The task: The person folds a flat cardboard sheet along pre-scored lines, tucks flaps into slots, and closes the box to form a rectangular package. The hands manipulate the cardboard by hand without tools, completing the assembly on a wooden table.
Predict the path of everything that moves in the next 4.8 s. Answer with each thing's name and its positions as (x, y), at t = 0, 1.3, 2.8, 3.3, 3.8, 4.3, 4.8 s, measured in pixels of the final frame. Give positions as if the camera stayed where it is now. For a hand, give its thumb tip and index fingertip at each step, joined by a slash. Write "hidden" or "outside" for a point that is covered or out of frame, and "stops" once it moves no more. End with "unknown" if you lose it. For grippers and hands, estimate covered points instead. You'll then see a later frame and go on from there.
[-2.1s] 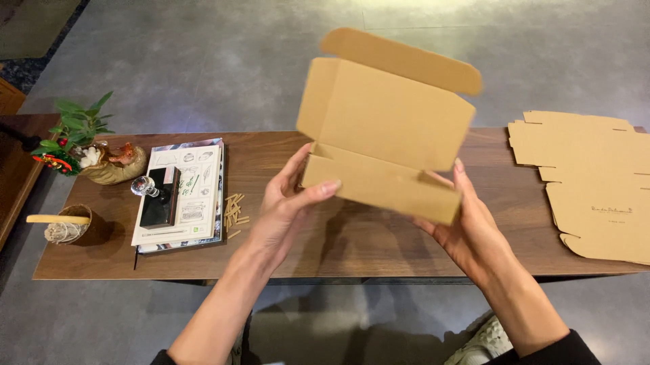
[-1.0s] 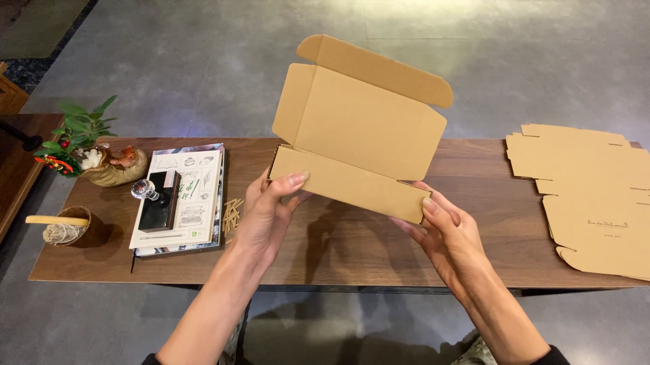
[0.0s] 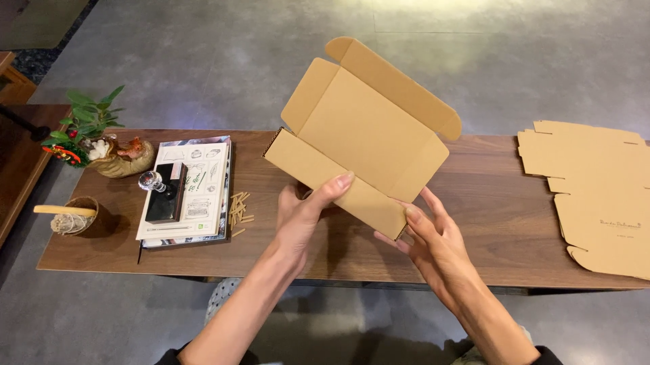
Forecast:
brown cardboard mailer box: (355, 152) (386, 158) (402, 176) (422, 179) (403, 171) (398, 162) (406, 157)
left hand: (346, 179)/(337, 169) (381, 224)/(281, 143) (389, 259)/(311, 160) (401, 245)/(327, 154) (333, 176)/(335, 160) (325, 171)/(325, 154) (338, 178)/(334, 147)
right hand: (409, 208)/(413, 180) (448, 188)/(422, 195) (418, 207)/(415, 209) (443, 208)/(439, 206) (446, 198)/(435, 189) (493, 175)/(471, 166) (533, 187)/(455, 143)

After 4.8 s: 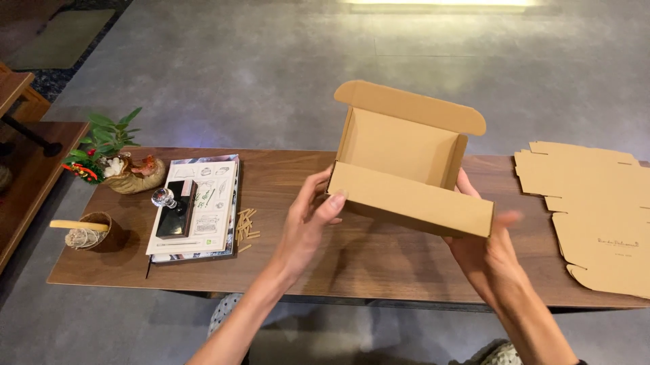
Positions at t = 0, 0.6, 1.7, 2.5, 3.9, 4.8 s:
brown cardboard mailer box: (406, 177) (410, 187) (392, 203) (391, 206) (383, 210) (385, 213)
left hand: (344, 197)/(339, 168) (345, 200)/(341, 199) (341, 200)/(320, 164) (346, 209)/(325, 179) (339, 191)/(318, 155) (341, 189)/(316, 145)
right hand: (523, 207)/(453, 164) (442, 226)/(456, 199) (422, 225)/(450, 177) (430, 226)/(454, 207) (432, 220)/(466, 180) (435, 220)/(459, 185)

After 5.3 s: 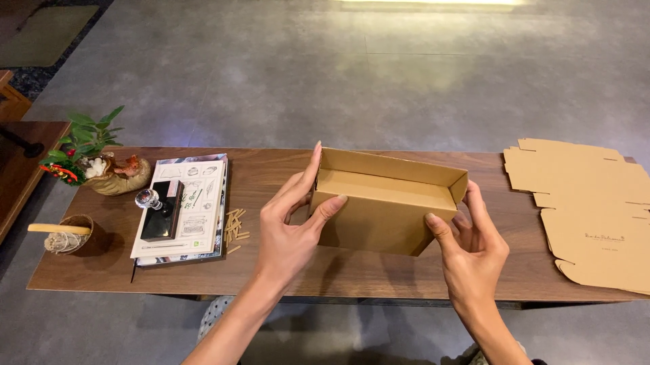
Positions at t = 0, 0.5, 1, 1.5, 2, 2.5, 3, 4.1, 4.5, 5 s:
brown cardboard mailer box: (384, 203) (380, 208) (382, 209) (379, 228) (377, 230) (377, 231) (377, 235) (378, 241) stops
left hand: (343, 198)/(316, 145) (343, 199)/(317, 145) (343, 198)/(317, 148) (352, 201)/(319, 166) (349, 197)/(322, 160) (348, 198)/(319, 168) (351, 199)/(325, 174) (343, 198)/(320, 184) stops
right hand: (431, 220)/(471, 181) (428, 219)/(458, 180) (427, 221)/(459, 182) (425, 208)/(442, 178) (417, 213)/(442, 179) (419, 211)/(441, 183) (417, 213)/(438, 187) (418, 214)/(440, 199) stops

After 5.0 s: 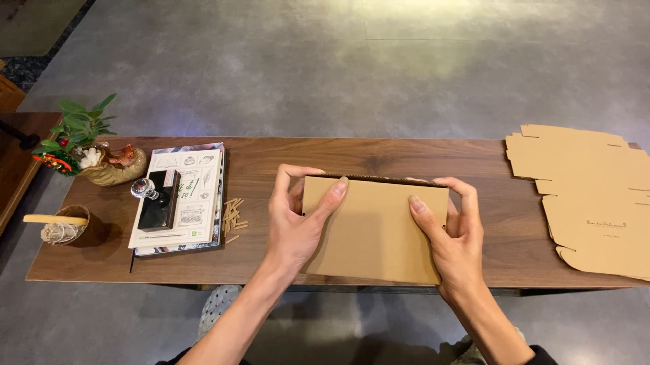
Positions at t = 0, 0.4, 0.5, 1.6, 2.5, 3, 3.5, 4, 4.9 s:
brown cardboard mailer box: (374, 229) (373, 230) (374, 230) (399, 252) (384, 235) (392, 237) (395, 238) (411, 218) (408, 188)
left hand: (338, 185)/(315, 173) (345, 188)/(326, 171) (345, 188)/(327, 172) (371, 248)/(400, 252) (412, 281)/(374, 178) (413, 289)/(378, 181) (416, 290)/(377, 180) (407, 280)/(374, 194) (376, 231)/(339, 161)
right hand: (418, 200)/(439, 185) (418, 202)/(438, 190) (417, 201)/(438, 190) (468, 187)/(449, 178) (417, 215)/(387, 181) (424, 218)/(395, 188) (437, 209)/(401, 188) (479, 179)/(426, 176) (491, 170)/(446, 159)

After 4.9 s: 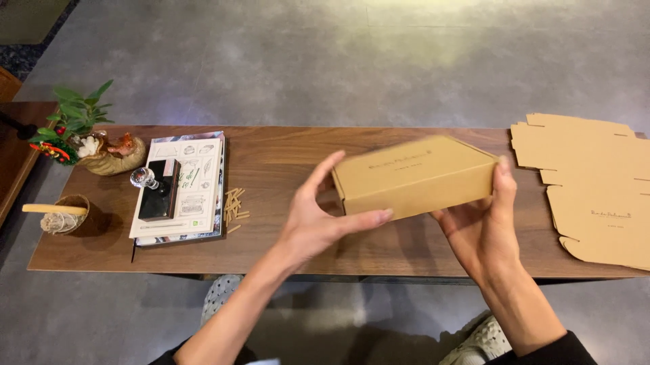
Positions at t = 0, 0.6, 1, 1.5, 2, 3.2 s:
brown cardboard mailer box: (414, 177) (394, 175) (390, 180) (400, 189) (398, 166) (390, 171)
left hand: (382, 221)/(343, 150) (351, 190)/(328, 152) (346, 190)/(326, 153) (353, 214)/(342, 181) (329, 179)/(318, 146) (345, 171)/(327, 147)
right hand: (501, 159)/(453, 148) (439, 177)/(449, 146) (427, 181)/(433, 159) (464, 180)/(421, 195) (458, 178)/(451, 170) (454, 171)/(444, 160)

